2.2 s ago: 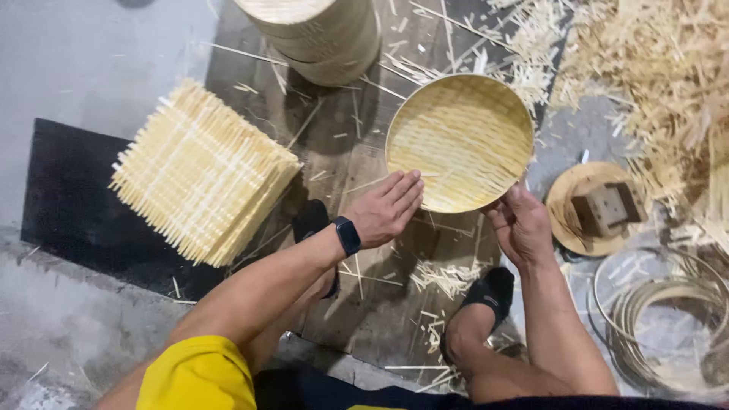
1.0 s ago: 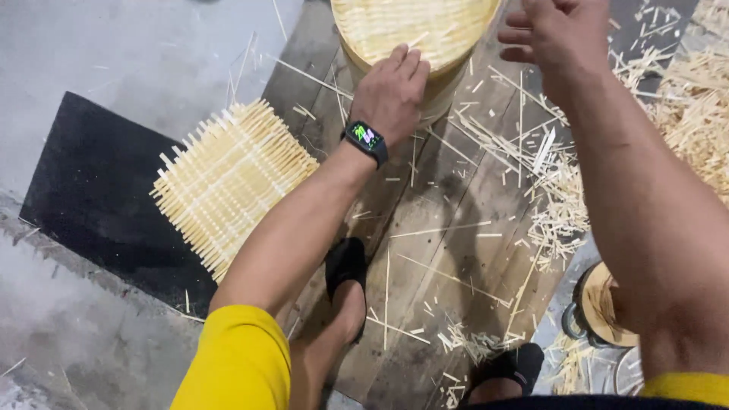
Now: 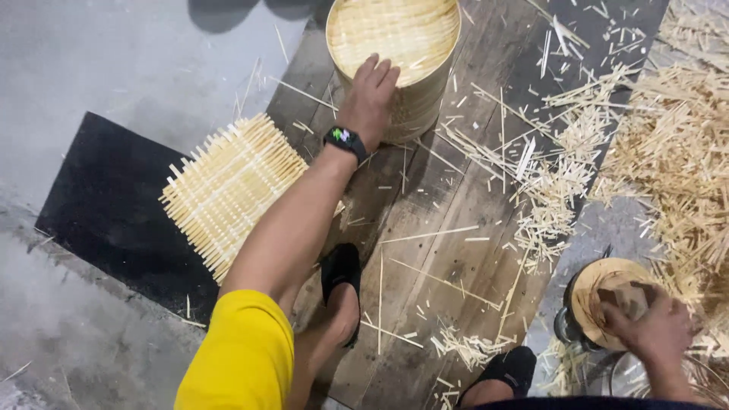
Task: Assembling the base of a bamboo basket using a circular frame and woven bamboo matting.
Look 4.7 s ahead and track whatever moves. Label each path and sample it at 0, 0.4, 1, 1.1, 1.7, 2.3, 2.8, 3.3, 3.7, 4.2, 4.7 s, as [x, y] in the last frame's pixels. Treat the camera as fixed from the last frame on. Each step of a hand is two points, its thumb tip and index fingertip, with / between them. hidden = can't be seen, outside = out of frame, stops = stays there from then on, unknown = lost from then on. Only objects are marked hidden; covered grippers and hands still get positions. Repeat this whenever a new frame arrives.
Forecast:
round woven bamboo tray: [393, 28] [383, 41] stops
round wooden mold with handle: [616, 303] [610, 289] [481, 255] [475, 255] [484, 252] hidden hidden hidden hidden hidden hidden
woven bamboo mat: [239, 194] [239, 194] [239, 194] [239, 194] [236, 184] [493, 262] [487, 255] [492, 256] [502, 266] stops
thin bamboo hoop: hidden hidden hidden hidden hidden hidden hidden hidden outside outside [722, 403]
left hand: [382, 90]/[398, 72] [438, 229]/[446, 216] [436, 239]/[432, 232] [409, 233]/[409, 216] [259, 210]/[256, 212] [484, 329]/[490, 311] [427, 240]/[418, 235] [425, 239]/[416, 230] [422, 234]/[391, 206] [461, 235]/[434, 197] [674, 358]/[710, 338]
right hand: [602, 308]/[657, 290] [596, 300]/[660, 293] [503, 282]/[499, 280] [505, 284]/[498, 282] [525, 296]/[513, 302] [532, 285]/[532, 276] [524, 282]/[530, 276] [521, 285]/[534, 279] outside outside outside

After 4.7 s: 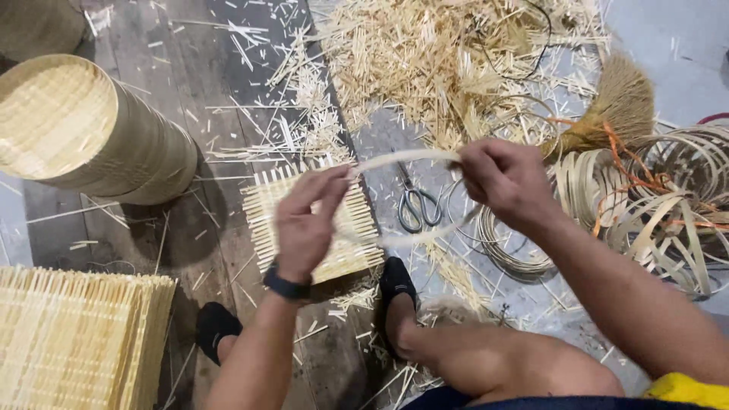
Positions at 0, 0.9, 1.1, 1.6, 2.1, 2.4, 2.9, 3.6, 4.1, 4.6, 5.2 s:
thin bamboo hoop: [404, 197] [326, 259] [313, 212] [303, 201] [301, 212] [303, 219] [313, 227] [318, 225] [316, 229] [315, 219] [317, 230]
left hand: [351, 196]/[352, 170] [256, 212]/[297, 227] [234, 218]/[246, 221] [228, 206]/[240, 221] [241, 205]/[250, 222] [246, 221]/[253, 232] [269, 241]/[262, 239] [275, 240]/[269, 239] [270, 241]/[266, 241] [295, 184]/[293, 181] [297, 188]/[297, 190]
right hand: [465, 154]/[455, 173] [321, 198]/[315, 179] [367, 159]/[348, 168] [365, 162]/[352, 161] [354, 180]/[350, 178] [347, 206]/[346, 193] [353, 207]/[357, 203] [356, 211]/[360, 205] [356, 215]/[359, 210] [307, 276]/[292, 244] [311, 183]/[318, 188]

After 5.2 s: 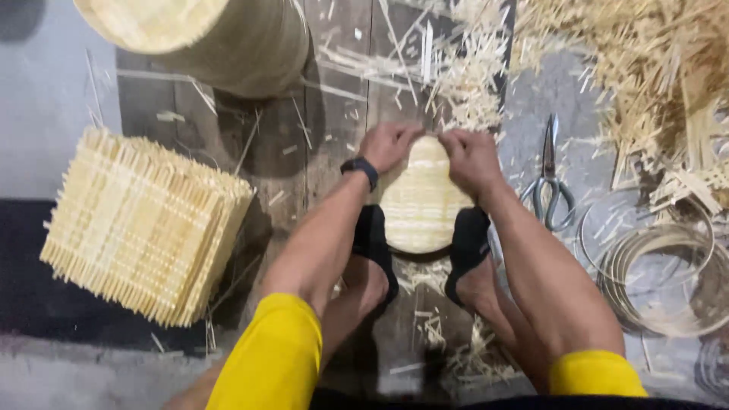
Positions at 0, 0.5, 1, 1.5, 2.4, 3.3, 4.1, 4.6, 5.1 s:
round wooden mold with handle: hidden hidden [412, 184] [430, 195] [432, 212] [431, 204] [427, 212] stops
woven bamboo mat: [424, 196] [418, 184] [417, 186] [435, 193] [435, 214] [428, 207] [427, 212] stops
thin bamboo hoop: [424, 194] [416, 182] [413, 184] [430, 192] [432, 213] [430, 206] [427, 212] stops
large metal scissors: [548, 180] [548, 180] [548, 165] [535, 188] [483, 187] [480, 182] [482, 185] stops
left hand: [419, 129]/[416, 129] [428, 156]/[416, 127] [405, 244]/[397, 211] [444, 221]/[401, 158] [445, 238]/[435, 174] [434, 237]/[411, 181] [408, 247]/[428, 187] [448, 220]/[382, 186] [437, 235]/[402, 177]
right hand: [442, 134]/[446, 141] [574, 144]/[567, 131] [537, 209]/[559, 193] [526, 231]/[538, 214] [500, 203]/[525, 191] [490, 200]/[521, 189] [497, 202]/[524, 191] [501, 215]/[525, 194] [493, 212]/[524, 198]

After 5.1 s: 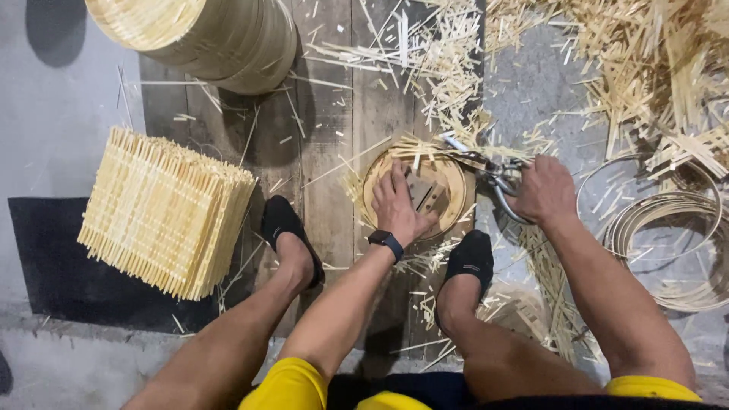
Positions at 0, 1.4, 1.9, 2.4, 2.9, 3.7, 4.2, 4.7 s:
round wooden mold with handle: [417, 191] [420, 194] [422, 197] [419, 199] [418, 203] [422, 203] [430, 213] [430, 215]
woven bamboo mat: [417, 190] [420, 193] [422, 197] [419, 199] [418, 203] [422, 203] [430, 213] [430, 215]
thin bamboo hoop: [417, 191] [420, 194] [422, 197] [419, 199] [418, 203] [422, 203] [430, 213] [430, 215]
large metal scissors: [490, 170] [476, 171] [478, 170] [487, 176] [485, 170] [585, 133] [569, 156] [569, 156]
left hand: [433, 214]/[394, 158] [432, 232]/[428, 164] [429, 225]/[429, 164] [413, 220]/[437, 176] [402, 235]/[445, 190] [432, 228]/[414, 172] [423, 162]/[419, 168] [426, 167]/[419, 163]
right hand: [494, 191]/[528, 175] [481, 188]/[512, 165] [500, 186]/[511, 167] [507, 184]/[520, 172] [507, 184]/[516, 172] [551, 144]/[591, 148] [474, 195]/[482, 186] [475, 201]/[480, 199]

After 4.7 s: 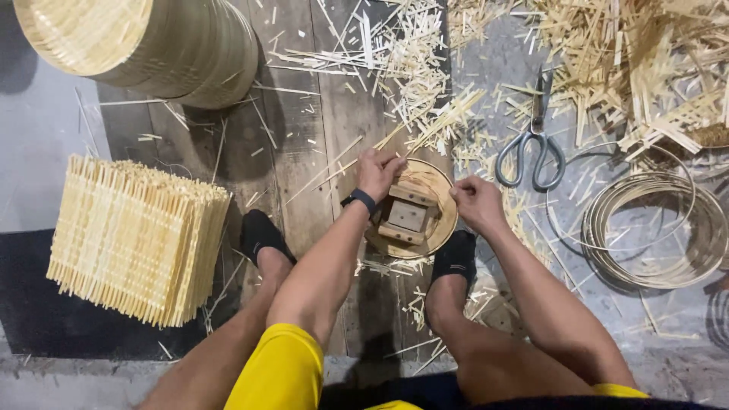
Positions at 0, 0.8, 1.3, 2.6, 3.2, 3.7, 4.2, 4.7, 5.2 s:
round wooden mold with handle: [410, 210] [417, 184] [408, 195] [392, 210] [527, 172] [511, 167] [501, 173] [486, 178] [450, 187]
woven bamboo mat: [410, 210] [415, 185] [406, 197] [374, 215] [380, 201] [365, 142] outside outside outside
thin bamboo hoop: [410, 210] [415, 185] [406, 197] [374, 215] [380, 201] [365, 142] outside outside outside
left hand: [402, 161]/[396, 157] [376, 210]/[381, 208] [373, 216]/[378, 215] [329, 202]/[349, 195] [446, 192]/[416, 172] [358, 208]/[369, 186] [130, 26]/outside [153, 36]/[147, 3] [153, 36]/[146, 0]
right hand: [453, 192]/[459, 190] [457, 210]/[454, 215] [444, 214]/[469, 197] [390, 221]/[416, 169] [558, 178]/[556, 154] [537, 172]/[541, 149] [526, 173]/[529, 154] [510, 180]/[511, 159] [466, 183]/[463, 161]

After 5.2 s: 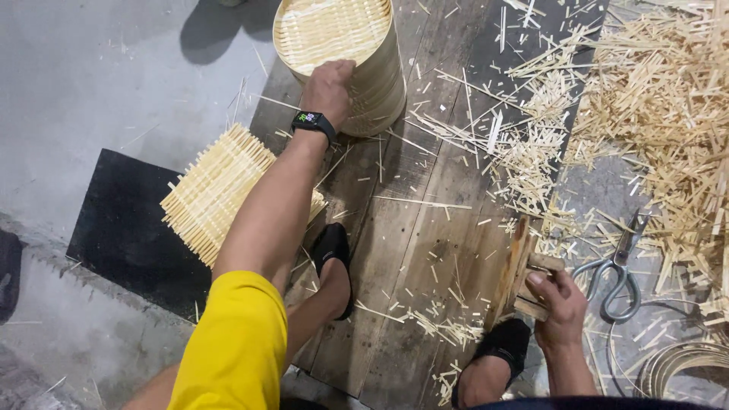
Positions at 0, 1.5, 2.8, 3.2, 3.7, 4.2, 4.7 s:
woven bamboo mat: [333, 25] [343, 50] stops
thin bamboo hoop: [333, 25] [345, 48] [345, 48] [345, 48] [345, 48] [345, 48] hidden
woven bamboo mat: [228, 190] [459, 244] [468, 245] stops
thin bamboo hoop: hidden hidden outside [572, 284] [528, 343] [503, 216] [479, 224]
left hand: [343, 86]/[354, 65] [447, 297]/[445, 294] [428, 217]/[414, 188] [506, 220]/[522, 226] [486, 204]/[472, 260] [416, 188]/[430, 196] [417, 178]/[428, 190]
right hand: [537, 277]/[534, 260] [548, 267]/[522, 261] outside [682, 286]/[691, 258] [492, 262]/[496, 259] [615, 224]/[571, 230] [555, 233]/[551, 226]

